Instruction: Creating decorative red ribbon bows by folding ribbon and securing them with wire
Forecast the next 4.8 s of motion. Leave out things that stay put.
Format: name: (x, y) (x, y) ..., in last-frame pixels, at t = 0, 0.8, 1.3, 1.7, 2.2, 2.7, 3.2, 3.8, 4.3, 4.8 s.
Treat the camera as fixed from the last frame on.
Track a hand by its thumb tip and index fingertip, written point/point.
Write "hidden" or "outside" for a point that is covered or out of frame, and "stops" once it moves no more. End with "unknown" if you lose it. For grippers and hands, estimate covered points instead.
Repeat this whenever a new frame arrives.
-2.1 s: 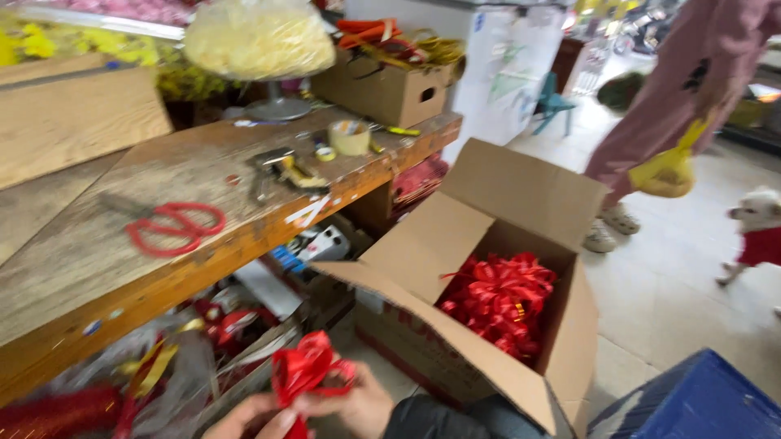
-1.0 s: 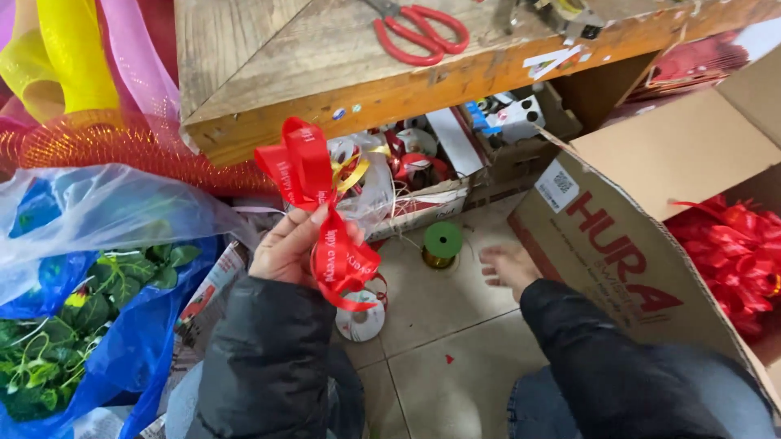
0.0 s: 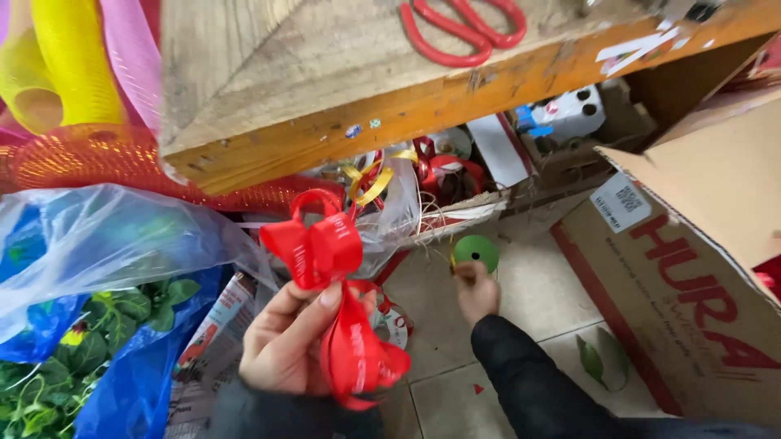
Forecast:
red ribbon bow: (334, 293) (303, 281) (313, 248) (310, 254) (298, 257) (296, 237) (295, 255) (297, 257) (404, 271) (510, 308)
red-handled scissors: (454, 22) (454, 22) (454, 22) outside (522, 132) (514, 405) (477, 384) outside outside outside
gold wire twist tie: (453, 262) (415, 402) (401, 319) hidden hidden hidden (386, 334) (391, 346) (489, 277) (499, 287)
left hand: (332, 296)/(332, 287) (306, 288)/(309, 277) (309, 248)/(311, 241) (304, 254)/(314, 246) (293, 255)/(296, 244) (297, 241)/(297, 235) (292, 255)/(301, 247) (295, 251)/(298, 244) (400, 281)/(385, 264) (494, 315)/(485, 304)
right hand: (458, 277)/(459, 269) (487, 426)/(467, 416) (546, 283)/(531, 255) (465, 19)/(480, 13) (548, 177)/(527, 179) outside/(536, 430) outside (402, 20)/(416, 2) (546, 282)/(560, 277) (583, 271)/(571, 293)

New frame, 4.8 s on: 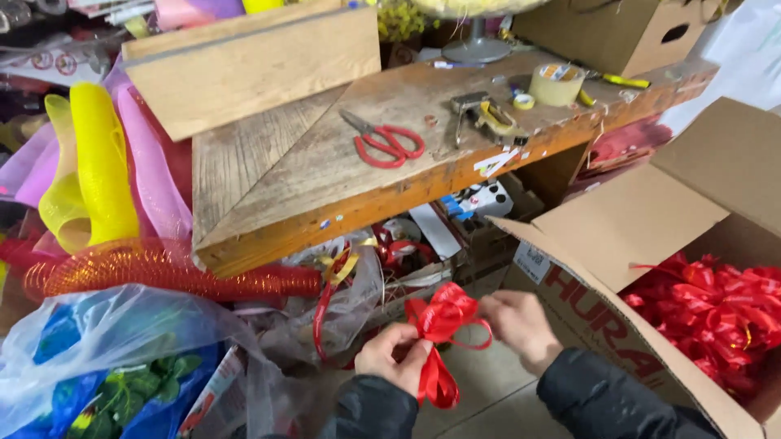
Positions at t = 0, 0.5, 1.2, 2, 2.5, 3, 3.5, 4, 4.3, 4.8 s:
red ribbon bow: (437, 338) (427, 339) (416, 328) (432, 337) (429, 335) (418, 329) (425, 335) (431, 337) (439, 338) (441, 351)
gold wire twist tie: (425, 322) (434, 329) (442, 322) (454, 337) (436, 324) (424, 322) (428, 335) (427, 334) (448, 322) (468, 311)
left hand: (426, 344)/(421, 339) (420, 338)/(415, 331) (409, 332)/(402, 326) (421, 341)/(412, 336) (419, 333)/(417, 318) (406, 329)/(405, 319) (415, 333)/(412, 320) (418, 332)/(419, 323) (429, 341)/(431, 321) (436, 347)/(437, 326)
right hand: (481, 304)/(477, 322) (458, 326)/(464, 340) (462, 326)/(456, 312) (434, 346)/(424, 336) (455, 327)/(449, 315) (447, 338)/(437, 318) (441, 351)/(423, 350) (440, 347)/(430, 343) (448, 339)/(443, 336) (449, 338)/(445, 334)

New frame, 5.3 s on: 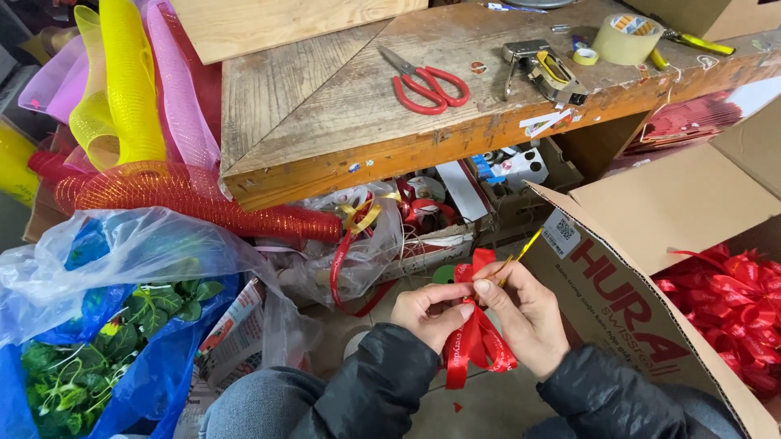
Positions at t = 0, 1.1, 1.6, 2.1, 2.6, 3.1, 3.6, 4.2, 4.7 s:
red ribbon bow: (476, 312) (476, 291) (466, 288) (464, 288) (462, 295) (463, 301) (464, 301) (475, 297) (489, 327)
gold wire twist tie: (503, 267) (487, 271) (468, 287) (465, 281) (459, 282) (463, 288) (467, 295) (479, 291) (508, 326)
left hand: (471, 306)/(473, 289) (462, 305)/(476, 294) (455, 292)/(454, 286) (456, 291)/(455, 285) (456, 296)/(451, 284) (459, 298)/(455, 287) (460, 301)/(457, 291) (463, 300)/(464, 295) (499, 334)/(497, 326)
right hand: (482, 285)/(478, 286) (480, 282)/(492, 296) (464, 301)/(468, 282) (488, 282)/(484, 270) (473, 303)/(467, 279) (474, 299)/(470, 283) (473, 295)/(473, 285) (494, 281)/(475, 293) (490, 276)/(498, 289)

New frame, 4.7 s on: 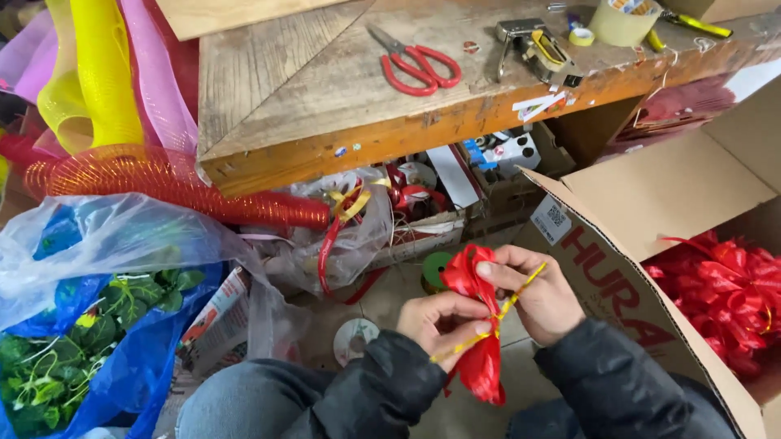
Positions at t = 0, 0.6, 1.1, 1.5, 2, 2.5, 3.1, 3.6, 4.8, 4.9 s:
red ribbon bow: (478, 317) (451, 283) (453, 292) (450, 295) (450, 291) (449, 286) (473, 297) (485, 331) (493, 334) (485, 324)
gold wire twist tie: (498, 316) (463, 295) (441, 319) (457, 295) (459, 278) (449, 274) (485, 294) (498, 347) (561, 397) (536, 356)
left hand: (489, 325)/(486, 317) (444, 295)/(439, 285) (447, 303)/(438, 293) (447, 302)/(441, 291) (432, 283)/(439, 278) (445, 287)/(433, 269) (466, 297)/(436, 256) (489, 330)/(492, 302) (492, 329)/(465, 287) (477, 317)/(453, 278)
right hand: (479, 265)/(487, 278) (454, 290)/(457, 284) (458, 295)/(464, 295) (718, 260)/(708, 260) (680, 285)/(666, 291) (600, 281)/(604, 273) (496, 295)/(489, 314) (535, 286)/(520, 246) (497, 289)/(499, 295) (502, 300)/(492, 273)

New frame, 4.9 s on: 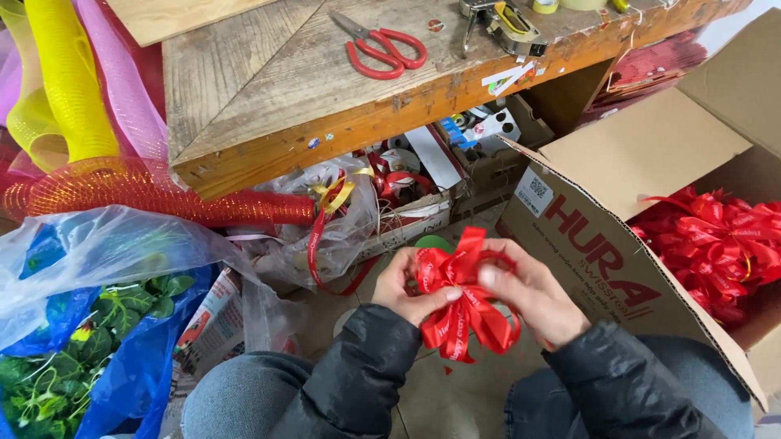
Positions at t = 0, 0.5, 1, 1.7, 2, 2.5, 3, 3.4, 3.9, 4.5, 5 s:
red ribbon bow: (464, 296) (464, 298) (473, 303) (437, 267) (451, 282) (451, 286) (460, 291) (447, 276) (459, 281) (473, 269) (466, 283)
gold wire twist tie: (514, 321) (542, 349) (481, 289) (457, 230) (456, 278) (470, 288) (479, 274) (486, 263) (495, 250) (509, 239) (506, 255)
left hand: (457, 291)/(433, 257) (468, 303)/(440, 245) (470, 295)/(462, 290) (435, 264)/(416, 253) (451, 286)/(435, 276) (463, 294)/(444, 273) (472, 303)/(455, 286) (454, 283)/(436, 268) (457, 295)/(438, 260) (439, 277)/(435, 260) (423, 269)/(413, 266)
right hand: (474, 270)/(466, 247) (467, 275)/(470, 270) (472, 269)/(474, 264) (486, 303)/(457, 266) (463, 269)/(458, 280) (480, 259)/(483, 244) (494, 240)/(487, 249) (508, 263)/(503, 218) (451, 273)/(462, 273) (487, 262)/(480, 257) (481, 267)/(480, 269)

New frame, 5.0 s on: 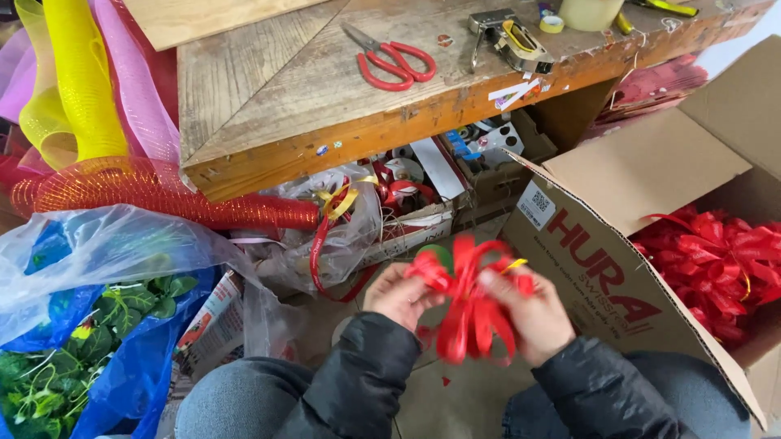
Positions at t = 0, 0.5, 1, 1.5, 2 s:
red ribbon bow: (470, 293) (468, 296) (468, 296) (488, 285) (490, 271)
gold wire twist tie: (510, 266) (500, 275) (507, 280) (511, 266) (532, 243)
left hand: (427, 278)/(417, 275) (467, 305)/(447, 285) (462, 293)/(454, 295) (468, 317)/(447, 270) (444, 304)/(445, 303)
right hand: (485, 278)/(484, 280) (459, 290)/(470, 259) (468, 284)/(474, 287) (516, 244)/(504, 247) (540, 220)/(515, 233)

